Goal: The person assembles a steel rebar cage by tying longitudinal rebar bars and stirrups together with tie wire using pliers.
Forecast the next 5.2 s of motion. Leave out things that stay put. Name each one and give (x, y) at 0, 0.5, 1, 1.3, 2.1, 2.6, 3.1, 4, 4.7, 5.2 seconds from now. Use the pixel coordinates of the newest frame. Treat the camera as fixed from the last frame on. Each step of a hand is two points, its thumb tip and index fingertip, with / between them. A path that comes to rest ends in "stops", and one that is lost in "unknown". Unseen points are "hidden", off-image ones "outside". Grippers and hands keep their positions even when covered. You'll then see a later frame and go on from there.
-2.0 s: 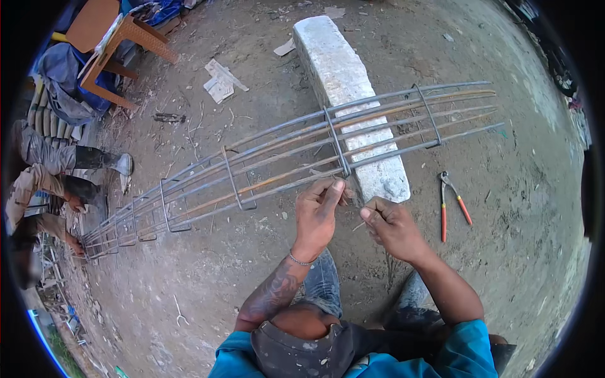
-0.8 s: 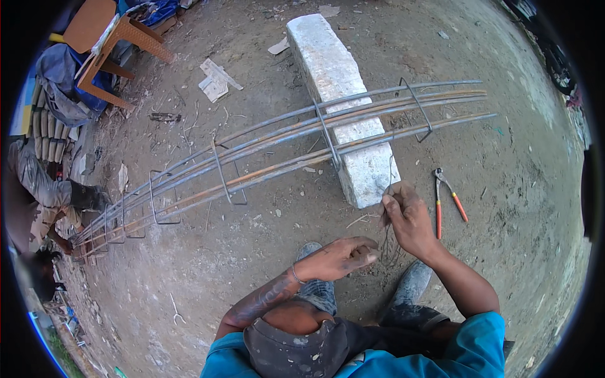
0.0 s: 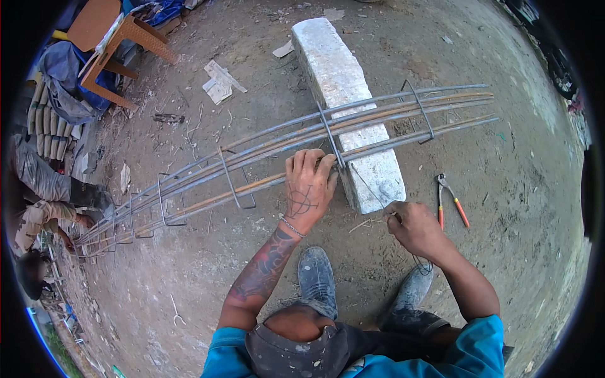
thin tie wire: (391, 214) (400, 161) (387, 199) (389, 234) (371, 220) (366, 216) (348, 191) (338, 192) (332, 189) (335, 188)
left hand: (336, 176)/(333, 160) (325, 172)/(329, 164) (337, 187)/(335, 170) (343, 188)/(344, 169) (349, 172)/(339, 168) (349, 173)/(341, 168) (347, 161)/(343, 155) (336, 198)/(326, 183) (322, 190)/(315, 190) (331, 177)/(322, 187)
right hand: (392, 221)/(394, 219) (406, 166)/(410, 162) (389, 214)/(394, 213) (384, 231)/(390, 238) (370, 223)/(375, 221) (367, 225)/(368, 220) (348, 212)/(350, 196) (340, 194)/(339, 181) (334, 190)/(339, 185) (335, 190)/(339, 182)

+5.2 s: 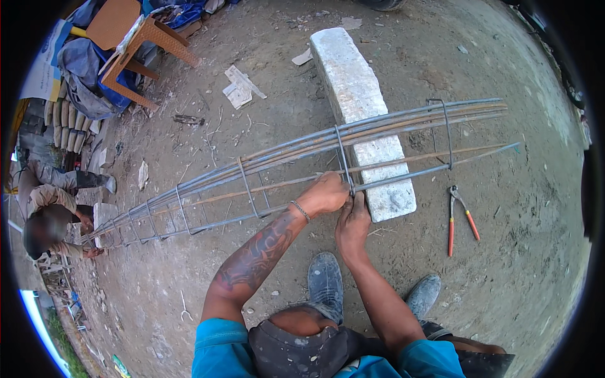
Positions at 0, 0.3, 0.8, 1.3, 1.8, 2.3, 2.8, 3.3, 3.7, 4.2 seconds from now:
left hand: (345, 185)/(336, 195) (341, 186)/(336, 192) (342, 178)/(341, 178) (342, 183)/(339, 180) stops

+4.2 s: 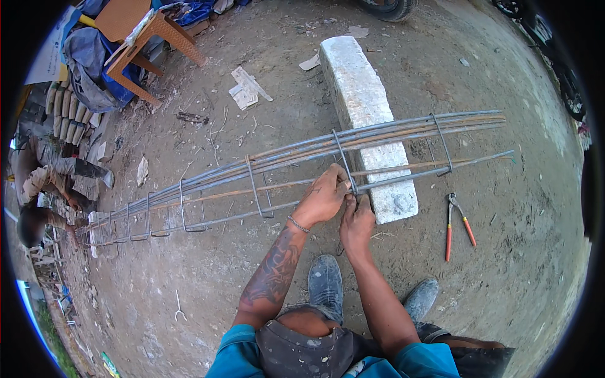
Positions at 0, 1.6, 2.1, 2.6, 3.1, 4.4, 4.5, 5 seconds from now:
thin tie wire: (349, 198) (346, 211) (345, 206) (351, 196) (350, 191) (343, 193) (339, 191) (347, 201)
left hand: (346, 183)/(340, 181) (343, 189)/(339, 183) (347, 187)/(344, 184) (344, 187)/(344, 182) (345, 181)/(345, 180) (351, 197)/(351, 193) (351, 197)/(352, 192) (345, 209)/(349, 198)
right hand: (352, 196)/(354, 203) (357, 186)/(346, 190) (354, 203)/(354, 197) (359, 195)/(354, 192) (355, 187)/(352, 191) (372, 200)/(360, 209) (367, 197)/(348, 204) (357, 191)/(352, 200)

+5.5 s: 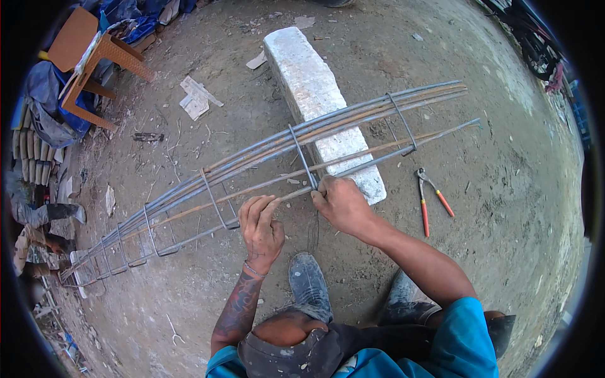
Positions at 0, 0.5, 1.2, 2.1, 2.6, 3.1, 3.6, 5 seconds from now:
red-handled pliers: (429, 193) (429, 193) (406, 197) (373, 234) (369, 235) (379, 261) (375, 236) (367, 224)
thin tie wire: (314, 215) (312, 226) (312, 226) (306, 216) (300, 222) (300, 224) (300, 224) (329, 193)
left hand: (272, 219)/(278, 200) (287, 211)/(281, 197) (272, 247)/(267, 235) (318, 216)/(328, 212) (325, 236)/(317, 208) (346, 289)/(355, 279) (310, 224)/(290, 198) (361, 230)/(367, 221)
right hand: (316, 193)/(326, 196) (408, 147)/(415, 151) (412, 209)/(419, 204) (363, 258)/(365, 249) (370, 290)/(364, 273) (371, 296)/(363, 275) (370, 256)/(363, 249) (365, 253)/(378, 236)

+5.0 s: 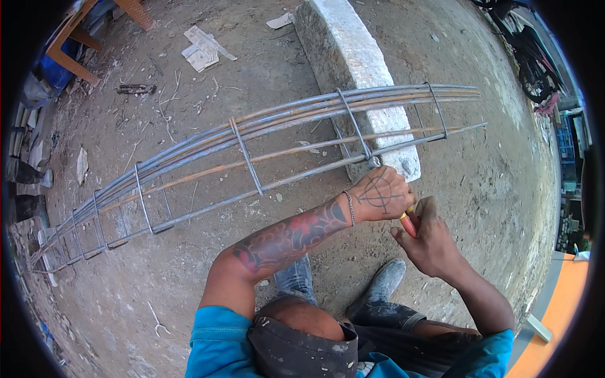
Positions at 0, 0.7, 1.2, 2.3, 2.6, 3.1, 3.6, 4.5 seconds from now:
red-handled pliers: (395, 200) (409, 185) (404, 180) (352, 205) (348, 200) (382, 198) (397, 198) (400, 204)
thin tie wire: (381, 164) (411, 150) (408, 152) (345, 182) (342, 178) (375, 169) (409, 162) (400, 175)
left hand: (393, 205)/(398, 197) (426, 198)/(424, 191) (426, 187)/(420, 182) (362, 106)/(326, 93) (360, 107)/(326, 86) (394, 215)/(393, 208) (408, 223)/(412, 211) (416, 223)/(428, 213)
right hand: (409, 228)/(419, 212) (448, 211)/(448, 204) (436, 194)/(437, 183) (331, 234)/(335, 248) (331, 231)/(336, 240) (401, 234)/(411, 223) (408, 240)/(425, 228) (419, 240)/(434, 223)

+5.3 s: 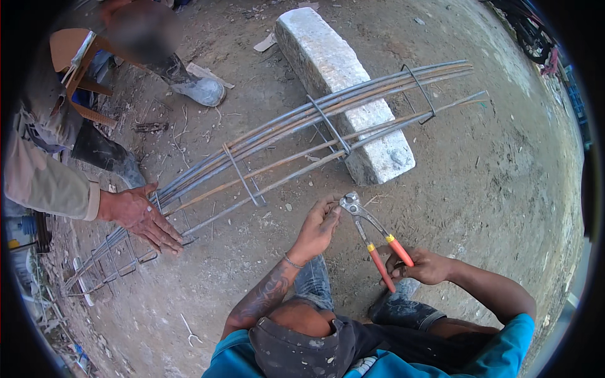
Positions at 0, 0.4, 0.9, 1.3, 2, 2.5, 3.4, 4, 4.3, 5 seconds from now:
red-handled pliers: (374, 235) (365, 226) stops
thin tie wire: (335, 207) (325, 237) (251, 244) (235, 184) (223, 147) (216, 149) (221, 136) (287, 231) (298, 221) (326, 243)
steel rebar cage: (284, 153) (284, 153) (284, 153) (284, 153) (245, 166) (248, 169) stops
left hand: (342, 213)/(344, 201) (345, 238)/(330, 223) (270, 234)/(258, 226) (263, 212)/(248, 180) (226, 152)/(222, 143) (221, 153)/(214, 150) (235, 158)/(223, 134) (292, 246)/(301, 250) (279, 242)/(284, 223) (330, 275)/(329, 272)
right hand: (393, 273)/(382, 267) (388, 253)/(385, 237) (292, 227)/(298, 162) (271, 197)/(295, 136) (295, 203)/(289, 180) (285, 197)/(291, 185) (273, 203)/(304, 155) (287, 218)/(282, 215) (311, 189)/(310, 197) (318, 192)/(312, 194)

